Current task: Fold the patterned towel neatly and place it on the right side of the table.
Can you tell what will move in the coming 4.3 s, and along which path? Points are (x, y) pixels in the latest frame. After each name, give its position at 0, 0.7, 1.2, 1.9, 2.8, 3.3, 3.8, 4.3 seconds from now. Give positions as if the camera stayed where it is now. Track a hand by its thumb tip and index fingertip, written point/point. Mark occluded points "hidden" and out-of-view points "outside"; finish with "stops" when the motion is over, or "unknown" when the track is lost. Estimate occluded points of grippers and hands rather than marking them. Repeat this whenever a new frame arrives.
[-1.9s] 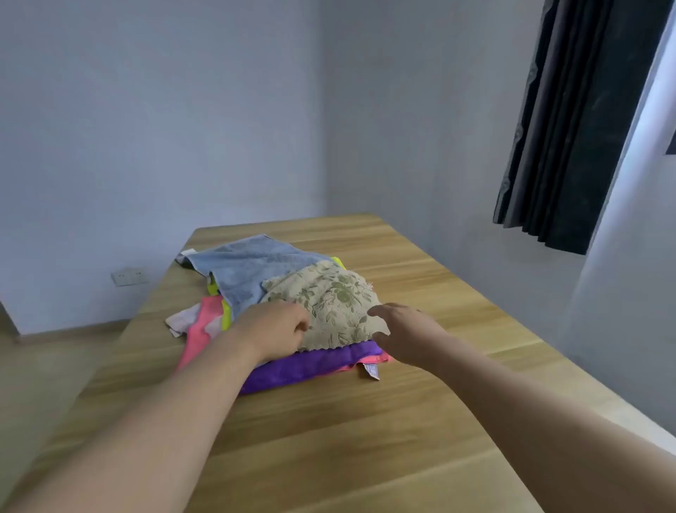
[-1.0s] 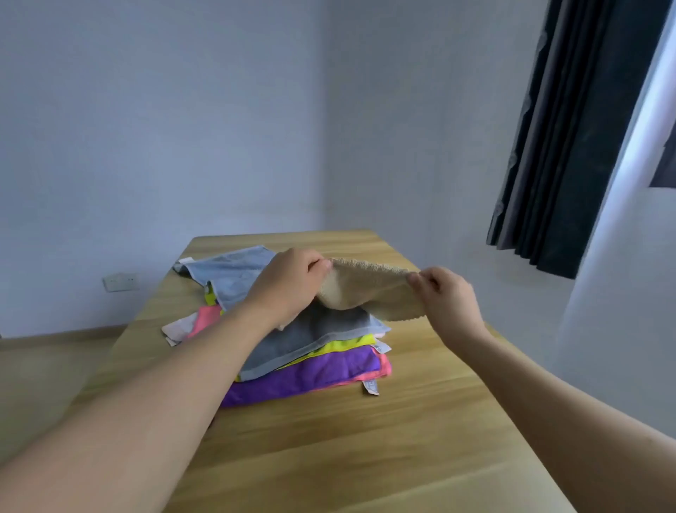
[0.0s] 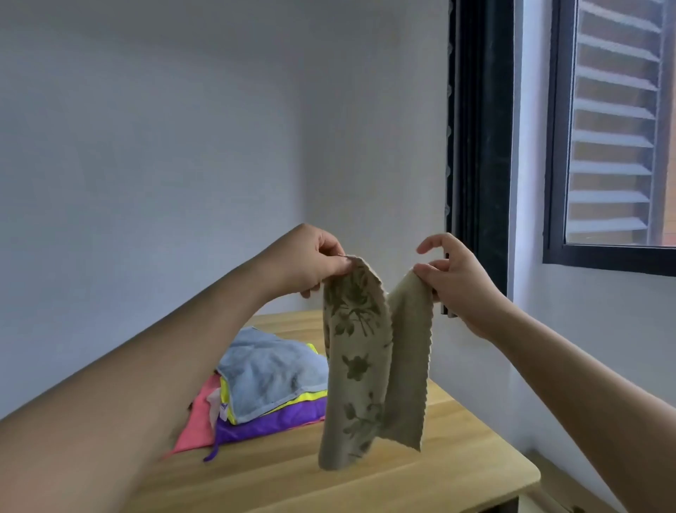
beige leaf-patterned towel: (372, 360) (349, 369) (376, 373) (358, 368) (354, 401) (361, 490) (352, 491) (349, 490)
left hand: (356, 261)/(341, 276) (352, 233)/(347, 253) (351, 279)/(345, 300) (316, 266)/(303, 277) (319, 325)/(312, 321) outside/(334, 502) (324, 456)/(317, 460) (317, 449)/(318, 439)
right hand: (418, 261)/(415, 252) (371, 298)/(366, 266) (386, 249)/(374, 259) (395, 258)/(386, 250) (387, 301)/(376, 298) (407, 475)/(397, 486) (372, 435)/(361, 440) (362, 437)/(357, 432)

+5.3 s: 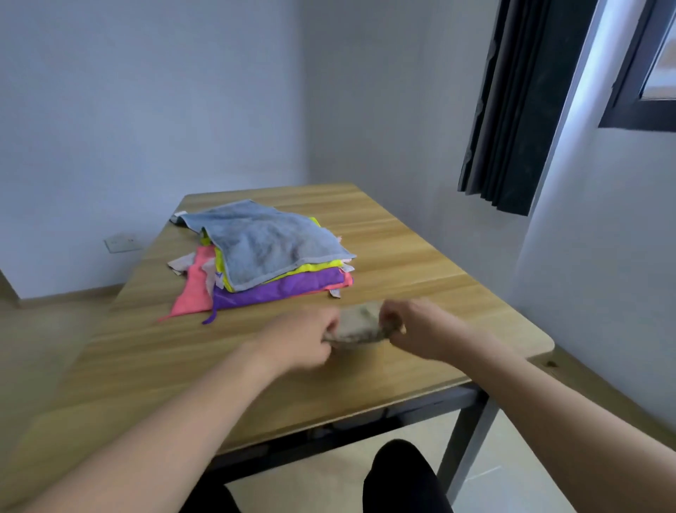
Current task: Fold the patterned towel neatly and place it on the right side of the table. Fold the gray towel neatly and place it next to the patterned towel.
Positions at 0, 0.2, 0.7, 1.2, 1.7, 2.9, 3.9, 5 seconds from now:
beige leaf-patterned towel: (357, 324) (361, 360) (364, 347) (369, 359) (393, 250) (393, 240) (399, 243) (399, 243)
gray towel: (269, 241) (269, 241) (269, 241) (269, 241) (269, 241) (269, 241) (262, 237) (271, 104)
left hand: (324, 343)/(332, 334) (327, 381)/(334, 376) (331, 326)/(326, 330) (341, 335)/(333, 338) (368, 245)/(370, 240) (373, 226)/(372, 228) (276, 268)/(265, 270) outside
right hand: (395, 333)/(384, 326) (400, 376)/(390, 365) (393, 326)/(394, 325) (385, 346)/(389, 347) (418, 241)/(408, 234) (411, 231)/(414, 221) (307, 256)/(298, 255) (366, 65)/(367, 86)

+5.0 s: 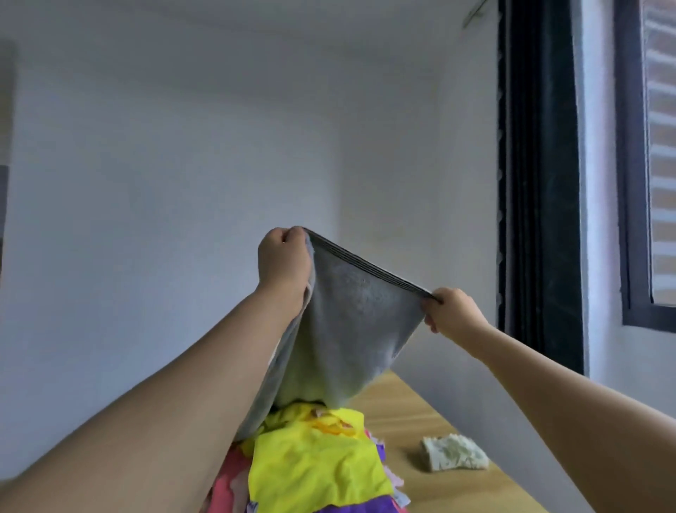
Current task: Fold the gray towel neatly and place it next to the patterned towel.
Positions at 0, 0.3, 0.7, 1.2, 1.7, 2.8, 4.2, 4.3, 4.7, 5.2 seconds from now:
gray towel: (343, 323) (347, 328) (349, 307) (340, 318) (351, 313) (441, 178) (404, 286) (410, 283) (440, 347) outside
left hand: (297, 232)/(306, 242) (322, 191)/(350, 184) (369, 153)/(369, 169) (371, 183)/(359, 197) (394, 176)/(383, 188) outside (391, 101)/(394, 96) (398, 104)/(401, 94) (405, 204)/(413, 207) outside
right hand: (429, 301)/(432, 319) (438, 222)/(428, 240) (420, 178)/(433, 187) (447, 216)/(416, 218) (404, 207)/(399, 222) outside (460, 135)/(467, 125) (480, 127)/(488, 116) (529, 262)/(514, 253) outside

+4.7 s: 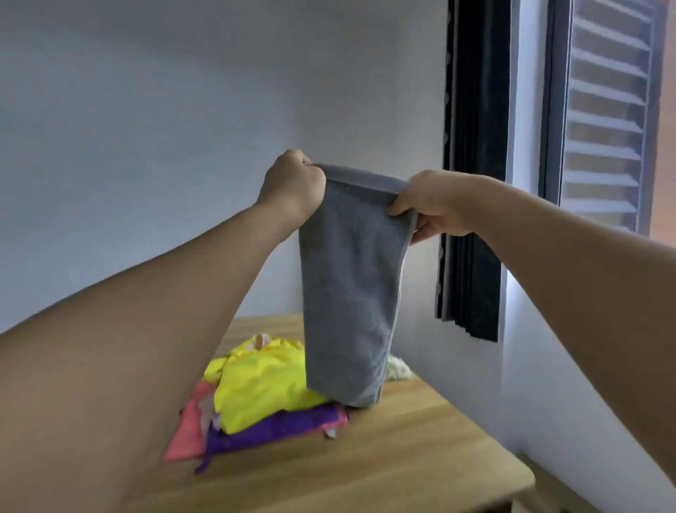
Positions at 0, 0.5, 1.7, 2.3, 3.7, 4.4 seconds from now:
gray towel: (352, 286) outside (353, 457) (354, 460) (369, 393) (386, 370)
left hand: (305, 173)/(311, 176) (302, 486)/(311, 493) (340, 399)/(339, 393) (337, 392)/(341, 387) (376, 279)/(370, 269) (395, 244)/(401, 236)
right hand: (391, 216)/(389, 210) outside (371, 401)/(373, 396) (376, 399)/(373, 390) (426, 293)/(429, 274) (447, 298)/(444, 310)

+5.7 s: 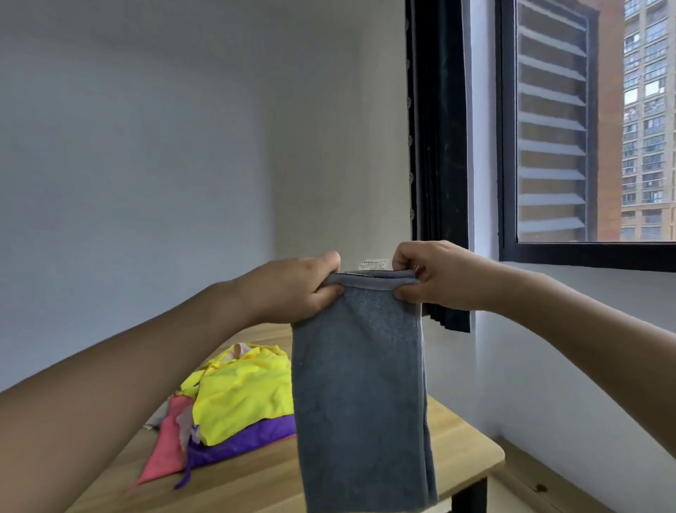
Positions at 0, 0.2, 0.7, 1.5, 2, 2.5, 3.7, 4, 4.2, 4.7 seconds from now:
gray towel: (361, 393) (369, 409) (338, 318) (335, 486) (338, 482) (339, 486) (357, 498) (359, 483) (363, 487) (383, 394)
left hand: (344, 286)/(327, 281) (340, 336)/(338, 306) (296, 288)/(302, 288) (306, 459)/(308, 457) (307, 444)/(309, 438) (306, 442)/(309, 434) (324, 508)/(326, 491) (326, 456)/(324, 471) (328, 456)/(317, 473) (351, 375)/(353, 375)
right hand: (395, 293)/(401, 282) (400, 321)/(386, 298) (376, 286)/(377, 281) (360, 449)/(363, 436) (352, 436)/(353, 425) (352, 436)/(347, 422) (387, 490)/(389, 487) (374, 453)/(386, 464) (375, 452)/(379, 449) (391, 374)/(390, 376)

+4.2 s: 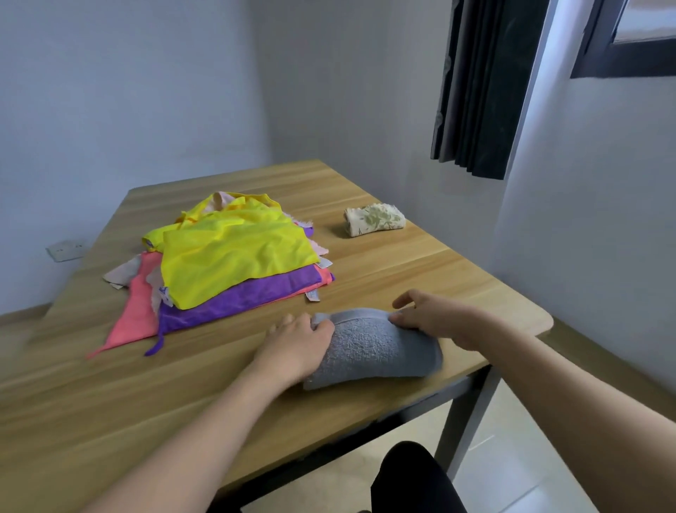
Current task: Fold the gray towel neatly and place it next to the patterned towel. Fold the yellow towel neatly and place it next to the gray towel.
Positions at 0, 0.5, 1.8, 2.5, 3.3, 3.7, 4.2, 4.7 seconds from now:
gray towel: (370, 347) (398, 246) (404, 230) stops
yellow towel: (235, 254) (235, 254) (235, 254) (224, 238) (212, 204) (212, 158) (181, 67) (262, 112)
left hand: (326, 318)/(315, 331) (357, 222)/(361, 223) (311, 229)/(307, 216) (214, 269)/(212, 268) outside outside unknown
right hand: (387, 313)/(391, 308) (411, 221)/(409, 223) (343, 210)/(344, 192) (267, 260)/(269, 254) (272, 13)/(279, 62) outside unknown

